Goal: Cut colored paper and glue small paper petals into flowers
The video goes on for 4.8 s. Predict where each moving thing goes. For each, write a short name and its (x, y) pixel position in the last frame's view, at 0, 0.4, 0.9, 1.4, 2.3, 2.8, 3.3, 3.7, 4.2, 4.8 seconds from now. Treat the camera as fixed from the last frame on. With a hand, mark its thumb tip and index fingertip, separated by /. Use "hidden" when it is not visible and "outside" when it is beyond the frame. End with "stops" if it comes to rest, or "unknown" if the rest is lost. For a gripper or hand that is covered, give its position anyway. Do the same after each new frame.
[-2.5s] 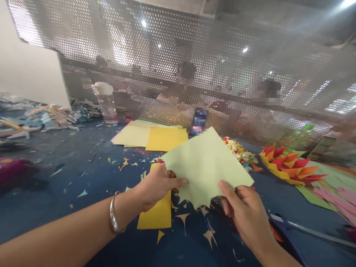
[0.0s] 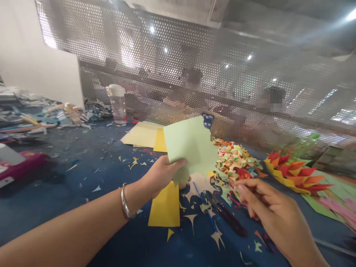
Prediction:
light green paper sheet: (190, 147) (191, 149) (180, 141) (173, 136) (166, 138) (172, 141) (185, 145) (192, 150) (192, 152) (186, 140)
small dark thread snips: (225, 213) (217, 204) (226, 194) (223, 207) (187, 179) (186, 179) (202, 163) (194, 168) (195, 170) (201, 164)
round brown cardboard template: (182, 185) (182, 185) (182, 185) (182, 185) (182, 185) (182, 182) (191, 171) (186, 177) (186, 180) (187, 168)
left hand: (189, 161)/(192, 166) (189, 164)/(192, 163) (183, 155)/(185, 155) (176, 151)/(176, 148) (167, 149)/(168, 149) (172, 152)/(174, 152) (180, 156)/(186, 155) (188, 162)/(192, 167) (193, 178)/(197, 173) (194, 165)/(199, 162)
right hand: (238, 190)/(235, 189) (225, 213)/(227, 219) (229, 199)/(235, 210) (221, 211)/(223, 207) (184, 185)/(185, 180) (182, 186)/(185, 179) (199, 166)/(201, 170) (193, 173)/(195, 176) (192, 174)/(195, 178) (195, 169)/(200, 172)

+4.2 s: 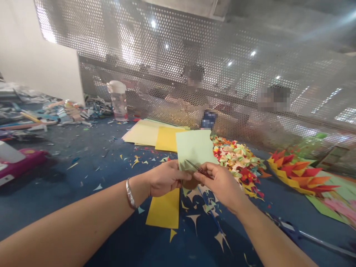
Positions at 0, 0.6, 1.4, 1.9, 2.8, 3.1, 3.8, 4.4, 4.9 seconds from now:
light green paper sheet: (195, 151) (190, 139) (172, 131) (171, 129) (176, 129) (178, 127) (183, 127) (186, 128) (192, 127)
small dark thread snips: (198, 170) (205, 163) (208, 160) (205, 161) (205, 161) (206, 162) (206, 162) stops
round brown cardboard template: (190, 180) (191, 168) (186, 157) (187, 154) (192, 158) (192, 158) (192, 161) stops
left hand: (197, 178)/(201, 173) (198, 165)/(203, 162) (189, 156)/(190, 155) (190, 153)/(191, 155) (194, 158)/(196, 161) (195, 158)/(197, 156) (196, 161)/(202, 161) stops
right hand: (195, 174)/(198, 178) (199, 169)/(204, 172) (207, 162)/(209, 174) (205, 164)/(203, 170) (206, 164)/(205, 171) (206, 164)/(208, 173) (209, 164)/(210, 177) (208, 165)/(211, 177) (208, 165)/(212, 180)

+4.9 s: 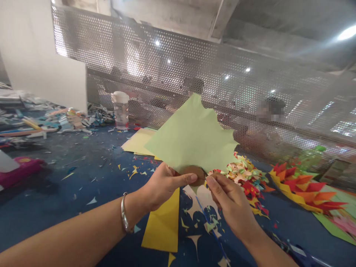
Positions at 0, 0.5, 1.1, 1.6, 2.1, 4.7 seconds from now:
light green paper sheet: (193, 139) (203, 141) (203, 142) (198, 139) (202, 138) (233, 191)
round brown cardboard template: (192, 176) (192, 175) (188, 171) (184, 165) (186, 166) (196, 183)
left hand: (200, 176)/(206, 174) (200, 176)/(206, 173) (194, 171)/(198, 177) (190, 167)/(190, 172) (192, 169)/(193, 175) (203, 187)/(199, 190)
right hand: (209, 178)/(214, 195) (208, 177)/(216, 196) (206, 176)/(208, 194) (210, 176)/(208, 192) (209, 176)/(208, 193) (215, 180)/(210, 174)

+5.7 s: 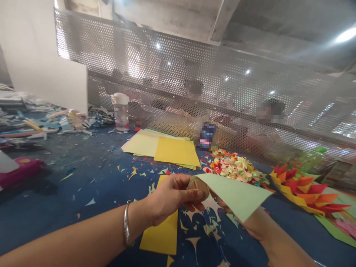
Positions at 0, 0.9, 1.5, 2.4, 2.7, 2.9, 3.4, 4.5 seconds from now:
light green paper sheet: (234, 193) (227, 185) (216, 200) (206, 161) (212, 163) (214, 163) (217, 165) (215, 179)
small dark thread snips: hidden hidden (209, 177) (209, 181) (207, 183) (206, 185) (207, 183) (208, 183)
round brown cardboard template: (199, 189) (193, 186) (197, 198) (194, 182) (197, 188) (198, 191) (199, 190) (195, 186)
left hand: (207, 193)/(203, 198) (202, 189)/(200, 192) (203, 202)/(200, 203) (200, 187)/(200, 188) (203, 194)/(203, 195) (204, 196)/(205, 197) (204, 195)/(202, 195) (199, 190)/(197, 196)

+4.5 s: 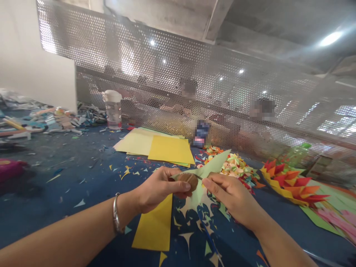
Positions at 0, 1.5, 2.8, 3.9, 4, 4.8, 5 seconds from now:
light green paper sheet: (207, 174) (200, 197) (208, 173) (205, 200) (206, 199) (204, 207) (204, 207)
left hand: (192, 186)/(190, 192) (193, 189)/(190, 193) (194, 189)/(193, 195) (192, 194)/(192, 200) (192, 193)/(191, 200) (194, 181)/(192, 188) (191, 177)/(189, 182)
right hand: (205, 181)/(217, 196) (205, 179)/(215, 195) (204, 181)/(219, 195) (203, 185)/(217, 197) (204, 184)/(218, 196) (202, 179)/(202, 184) (205, 176)/(205, 188)

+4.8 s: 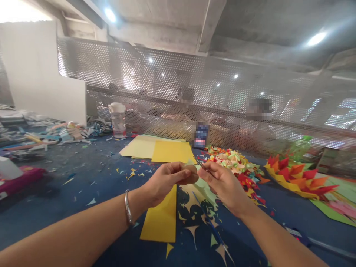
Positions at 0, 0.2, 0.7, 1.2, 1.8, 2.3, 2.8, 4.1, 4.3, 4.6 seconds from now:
small dark thread snips: (201, 166) (198, 166) (197, 168) (197, 169) (198, 169) (197, 169) (198, 170) (198, 173) stops
round brown cardboard template: (189, 174) (187, 171) (185, 168) (190, 175) (191, 176) (191, 176) (189, 177) (188, 178) stops
left hand: (193, 171)/(192, 179) (191, 168)/(189, 174) (188, 165)/(189, 170) (193, 173)/(194, 178) (193, 174)/(196, 177) (193, 176)/(197, 179) (193, 176)/(194, 182) (191, 176)/(192, 186) (191, 177)/(193, 186) (191, 178)/(190, 188)
right hand: (201, 170)/(202, 175) (204, 167)/(205, 179) (201, 168)/(205, 182) (200, 169)/(204, 183) (201, 169)/(205, 184) (200, 171)/(203, 183) (200, 172)/(211, 186) (200, 174)/(213, 187) stops

